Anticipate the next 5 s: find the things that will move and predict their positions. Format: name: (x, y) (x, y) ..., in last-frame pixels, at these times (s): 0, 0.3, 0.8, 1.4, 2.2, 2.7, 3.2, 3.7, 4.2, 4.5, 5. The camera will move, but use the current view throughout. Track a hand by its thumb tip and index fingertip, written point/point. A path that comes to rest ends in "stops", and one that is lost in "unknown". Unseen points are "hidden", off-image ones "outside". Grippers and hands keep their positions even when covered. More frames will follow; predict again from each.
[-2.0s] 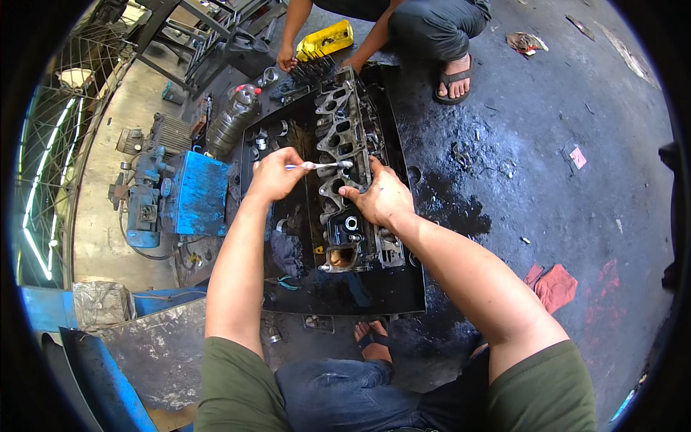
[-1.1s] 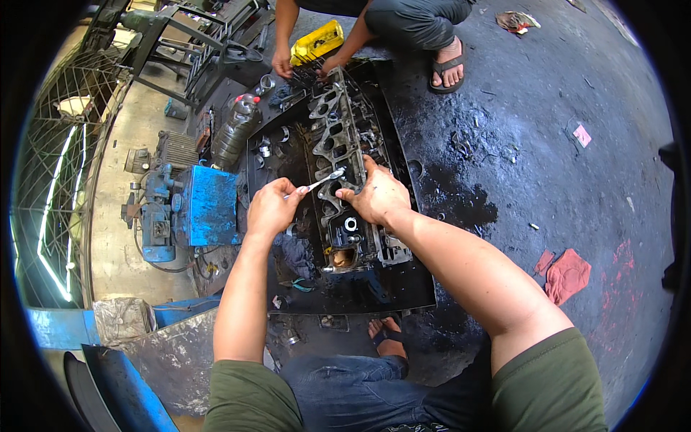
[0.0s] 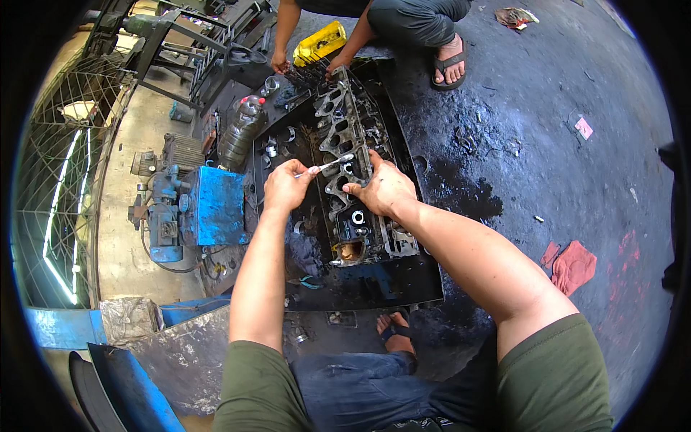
white and blue toothbrush: (325, 166) (328, 168) (328, 168) (324, 171) (324, 171) (318, 162) (326, 169) (333, 175) (303, 187) (353, 279) (304, 214)
left hand: (316, 170)/(302, 177) (317, 173)/(307, 183) (321, 173)/(312, 183) (314, 181)/(300, 193) (319, 174)/(308, 178) (311, 162)/(298, 163) (316, 172)/(301, 177) (320, 187)/(319, 182) (294, 203)/(295, 199) (346, 285)/(346, 285) (294, 231)/(295, 221)

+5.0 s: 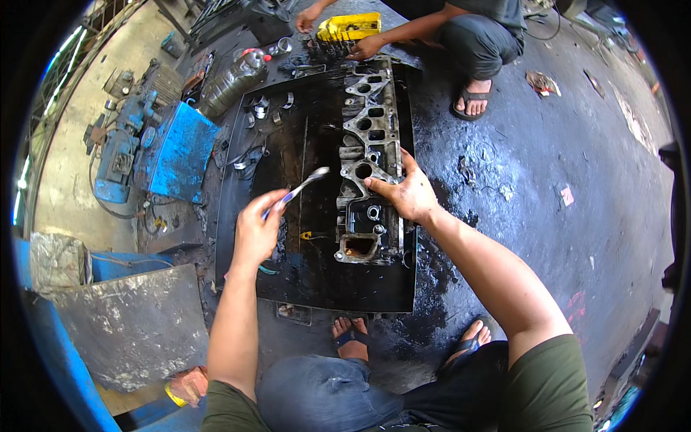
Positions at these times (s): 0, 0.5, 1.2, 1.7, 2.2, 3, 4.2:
white and blue toothbrush: (296, 190) (350, 142) (358, 129) (325, 156) (341, 279) (346, 227) (343, 248)
metal engine cylinder head: (370, 160) (373, 161) (372, 162) (372, 161) (386, 165) (397, 164) (378, 162)
left hand: (280, 206)/(283, 195) (343, 121)/(329, 127) (348, 114)/(336, 121) (308, 139)/(293, 150) (333, 275)/(324, 276) (344, 224)/(339, 235) (333, 266)/(336, 247)
right hand: (366, 183)/(396, 152) (362, 187)/(389, 151) (361, 190)/(388, 157) (369, 184)/(389, 161) (402, 169)/(417, 161) (414, 164)/(435, 169) (396, 162)/(409, 164)

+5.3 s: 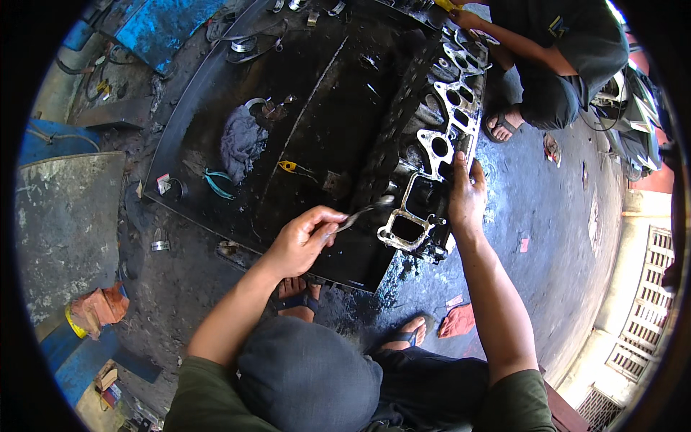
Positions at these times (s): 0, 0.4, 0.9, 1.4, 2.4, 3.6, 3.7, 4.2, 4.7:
white and blue toothbrush: (355, 216) (363, 198) (371, 208) (315, 223) (360, 222) (325, 202) (288, 198) (332, 224) (326, 214)
metal engine cylinder head: (432, 138) (432, 140) (431, 140) (433, 145) (432, 151) (414, 168) (415, 166) (426, 153) (425, 147)
left hand: (339, 225)/(348, 220) (344, 195)/(345, 194) (347, 212)/(347, 212) (302, 226)/(300, 224) (351, 219)/(334, 205) (315, 203)/(300, 194) (292, 204)/(277, 199) (324, 221)/(311, 215) (325, 212)/(315, 208)

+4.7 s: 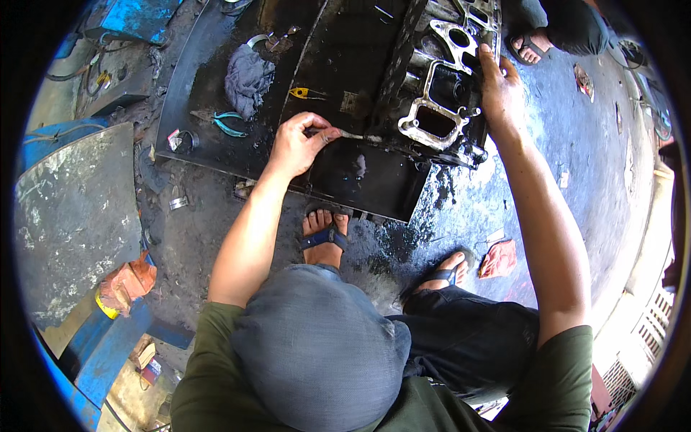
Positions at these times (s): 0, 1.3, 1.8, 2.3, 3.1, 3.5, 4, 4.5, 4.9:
white and blue toothbrush: (345, 135) (380, 140) (327, 165) (359, 142) (368, 137) (359, 138) (359, 134) (362, 131) (329, 156)
left hand: (344, 132)/(333, 130) (366, 137)/(357, 135) (324, 159)/(307, 152) (358, 138)/(348, 137) (362, 133)/(349, 131) (361, 131)/(348, 131) (349, 130)/(335, 128) (348, 131)/(332, 128) (320, 153)/(305, 150)

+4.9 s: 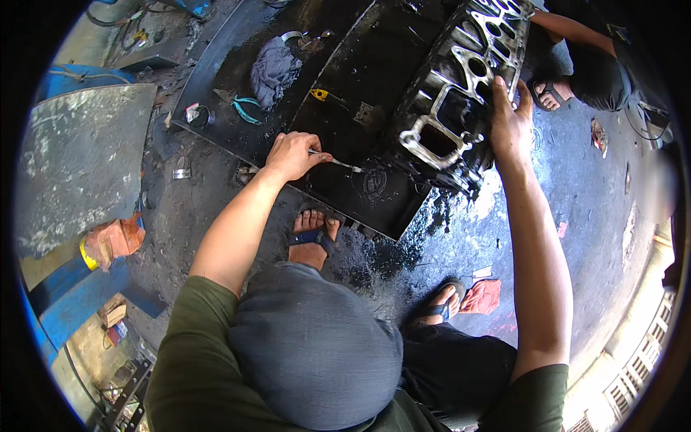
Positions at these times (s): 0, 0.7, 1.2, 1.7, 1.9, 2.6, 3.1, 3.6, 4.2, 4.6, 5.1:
white and blue toothbrush: (335, 161) (341, 148) (410, 170) (424, 153) (413, 154) (405, 157) (402, 155) (433, 145) (448, 156) (451, 172) (453, 170)
left hand: (327, 156)/(314, 151) (341, 181)/(341, 171) (422, 196)/(413, 176) (427, 177)/(426, 163) (422, 171)/(429, 165) (414, 174)/(420, 171) (418, 182)/(410, 166) (450, 179)/(457, 182) (458, 184)/(466, 187) (456, 192)/(465, 196) (459, 189)/(467, 194)
right hand: (494, 79)/(516, 86) (484, 53)/(498, 50) (509, 55)/(498, 72) (508, 70)/(514, 65) (504, 73)/(498, 59) (508, 54)/(507, 48) (506, 58)/(505, 47) stops

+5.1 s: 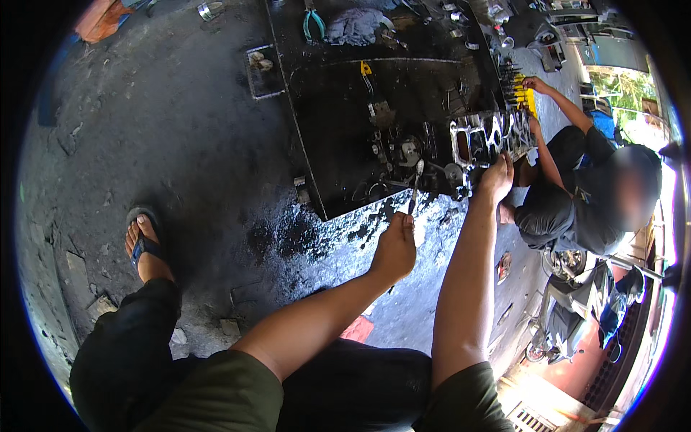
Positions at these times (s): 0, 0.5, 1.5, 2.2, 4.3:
white and blue toothbrush: (415, 195) (407, 158) (429, 156) (420, 149) hidden
left hand: (410, 212)/(411, 222) (394, 185)/(398, 191) (437, 178)/(428, 155) (415, 157)/(410, 138) (342, 104)/(338, 73)

